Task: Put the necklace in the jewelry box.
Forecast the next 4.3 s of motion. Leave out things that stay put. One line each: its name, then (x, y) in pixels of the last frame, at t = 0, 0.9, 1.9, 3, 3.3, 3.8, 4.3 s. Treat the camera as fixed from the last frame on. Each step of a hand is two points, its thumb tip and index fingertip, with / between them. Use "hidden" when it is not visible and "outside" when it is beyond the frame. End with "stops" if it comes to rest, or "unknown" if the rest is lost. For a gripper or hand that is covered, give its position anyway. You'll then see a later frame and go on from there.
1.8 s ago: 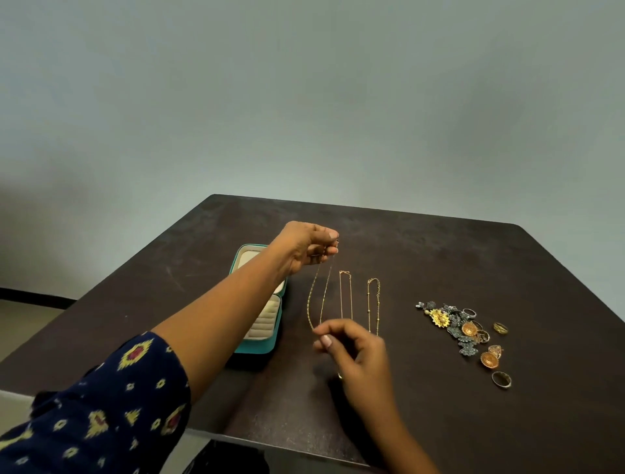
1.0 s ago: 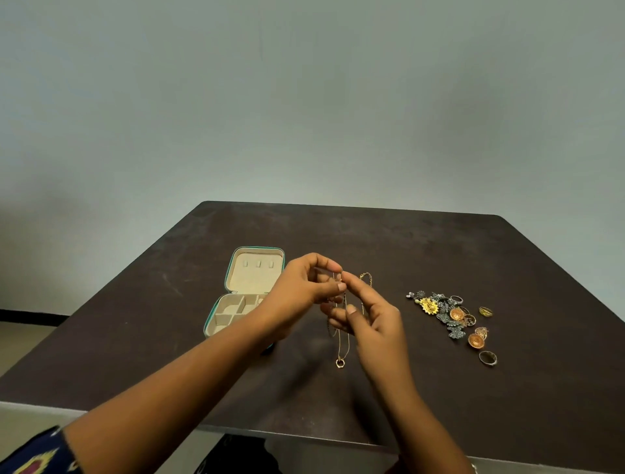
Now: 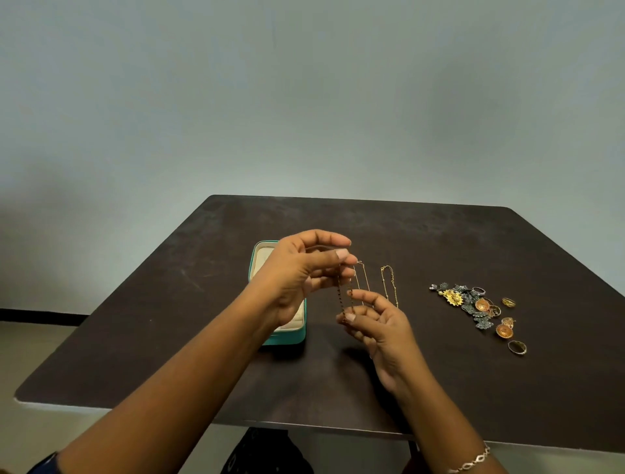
gold link chain necklace: (340, 293) (356, 266) (319, 258) (264, 274) (269, 272) stops
left hand: (347, 255)/(352, 245) (322, 271)/(324, 260) (258, 269)/(248, 264) (252, 265)/(261, 263) (252, 266)/(261, 263) (250, 265)/(260, 258) (250, 264)/(260, 256)
right hand: (341, 317)/(346, 294) (391, 258)/(391, 244) (317, 224)/(309, 220) (259, 232)/(255, 237) (269, 250)/(262, 245) (269, 252)/(263, 242) (272, 245)/(264, 241)

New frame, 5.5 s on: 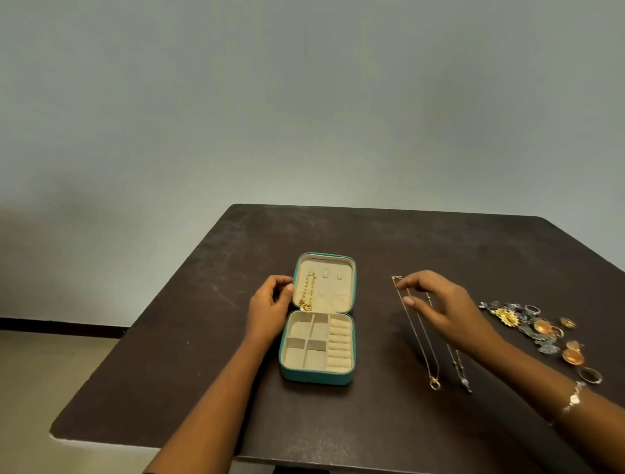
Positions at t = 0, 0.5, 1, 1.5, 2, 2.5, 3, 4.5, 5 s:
thin rose-gold necklace with ring pendant: (420, 335) (420, 335) (420, 335) (429, 329) (428, 329) (424, 330) (433, 335) (537, 376) (525, 373)
left hand: (291, 284)/(294, 280) (292, 250)/(296, 247) (403, 265)/(405, 261) (399, 277)/(395, 274) (393, 269)/(394, 273) (386, 266)/(391, 268) (387, 271)/(390, 273) (492, 311)/(503, 302) (445, 294)/(457, 288)
right hand: (402, 299)/(395, 288) (459, 396)/(445, 388) (452, 392)/(434, 380) (443, 391)/(433, 390) (442, 390)/(438, 389) (441, 397)/(438, 399) (456, 376)/(455, 383) (505, 324)/(507, 336) (526, 311)/(524, 316)

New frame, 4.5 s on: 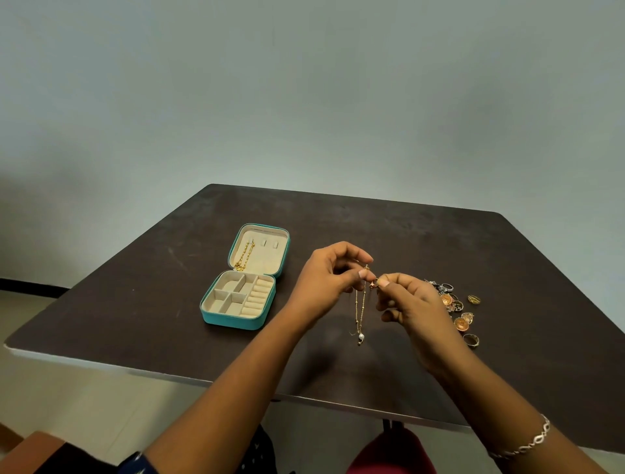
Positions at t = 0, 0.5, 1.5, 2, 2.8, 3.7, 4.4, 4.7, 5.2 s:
thin rose-gold necklace with ring pendant: (359, 308) (352, 306) (331, 294) (341, 305) (361, 302) (340, 280) (348, 290) (355, 293) (356, 282)
left hand: (366, 268)/(373, 260) (333, 253)/(338, 248) (291, 260)/(302, 252) (316, 264)/(325, 256) (366, 274)/(375, 262) (338, 249)/(351, 240) (338, 237)/(362, 237) (346, 241)/(374, 247) (327, 248)/(350, 260)
right hand: (377, 280)/(370, 288) (393, 270)/(386, 272) (398, 266)/(389, 272) (397, 268)/(390, 272) (379, 276)/(369, 285) (357, 307)/(342, 298) (368, 293)/(358, 288) (351, 294)/(349, 286) (372, 276)/(366, 289)

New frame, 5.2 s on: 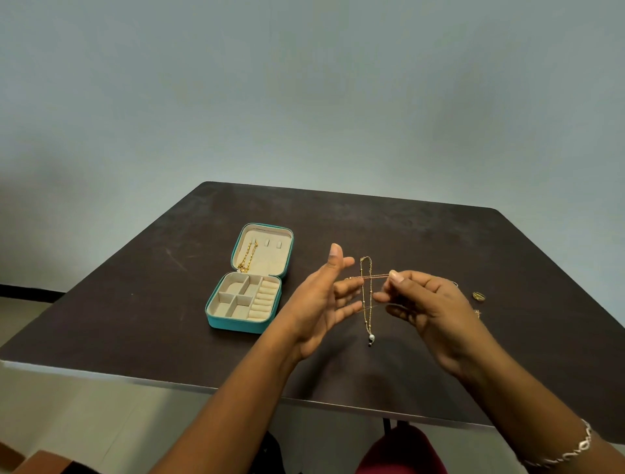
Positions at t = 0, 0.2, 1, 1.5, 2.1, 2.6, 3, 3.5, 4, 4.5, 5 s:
thin rose-gold necklace with ring pendant: (371, 283) (371, 289) (371, 240) (332, 233) (261, 244) (256, 254) (260, 255) (262, 255) (260, 253) (257, 259) (257, 259)
left hand: (343, 250)/(361, 260) (337, 254)/(354, 262) (261, 209)/(282, 214) (241, 244)/(238, 241) (238, 252)/(241, 241) (237, 250)/(241, 240) (237, 249)/(240, 236) (238, 248)/(241, 233) (238, 249)/(241, 234) (238, 250)/(240, 237) (237, 248)/(238, 238)
right hand: (389, 277)/(383, 291) (382, 283)/(377, 289) (366, 199)/(365, 207) (330, 197)/(333, 201) (258, 212)/(261, 216) (252, 219)/(253, 220) (268, 254)/(263, 234) (265, 244)/(263, 227) (261, 220)/(258, 217) (268, 219)/(260, 216) (323, 278)/(326, 282)

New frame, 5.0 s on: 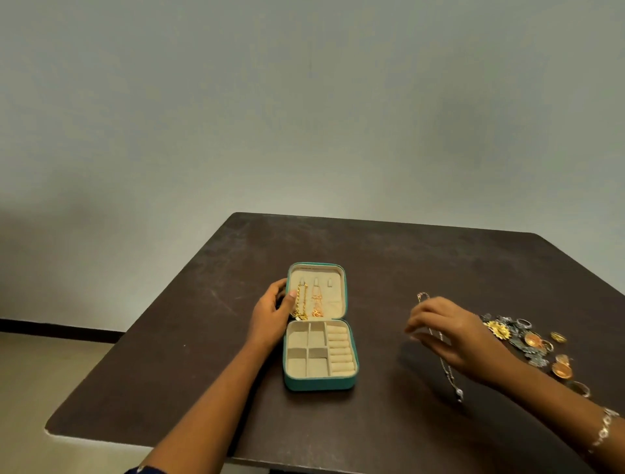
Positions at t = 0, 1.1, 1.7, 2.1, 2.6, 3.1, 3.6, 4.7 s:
gold beaded necklace with pearl pendant: (444, 362) (444, 362) (459, 335) (465, 328) (481, 341) (491, 351) (541, 383) (563, 384)
left hand: (293, 290)/(290, 278) (415, 298)/(418, 292) (417, 282)/(416, 288) (411, 269)/(420, 274) (416, 270)/(430, 270) (427, 282)/(442, 276) (488, 315)/(497, 317) (536, 331)/(537, 321)
right hand: (409, 329)/(406, 331) (472, 398)/(456, 393) (473, 394)/(460, 390) (483, 393)/(467, 386) (480, 416)/(469, 409) (503, 367)/(495, 362) (511, 368)/(510, 335) (522, 370)/(525, 320)

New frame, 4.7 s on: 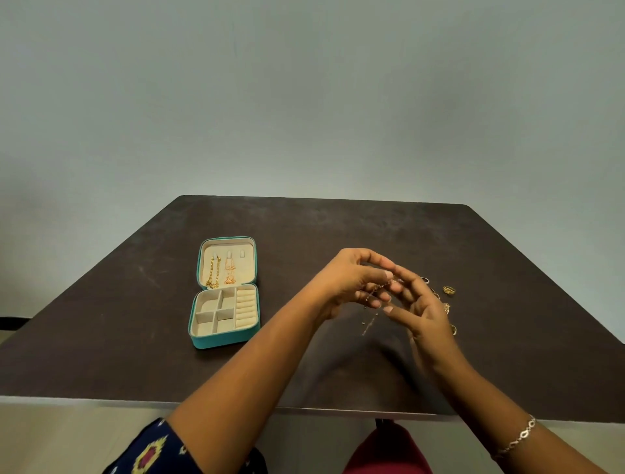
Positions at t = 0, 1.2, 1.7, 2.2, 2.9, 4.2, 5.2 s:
gold beaded necklace with pearl pendant: (373, 309) (366, 285) (365, 286) (344, 264) (267, 247) (233, 260) (237, 260)
left hand: (392, 277)/(396, 268) (342, 273)/(348, 264) (345, 284)/(349, 279) (288, 256)/(289, 251) (207, 261)/(207, 258) (205, 259)/(205, 246) (205, 258)/(204, 244)
right hand: (379, 310)/(386, 269) (414, 300)/(393, 287) (390, 276)/(384, 276) (346, 238)/(343, 240) (283, 221)/(281, 224) (239, 232)/(241, 232) (248, 248)/(243, 240)

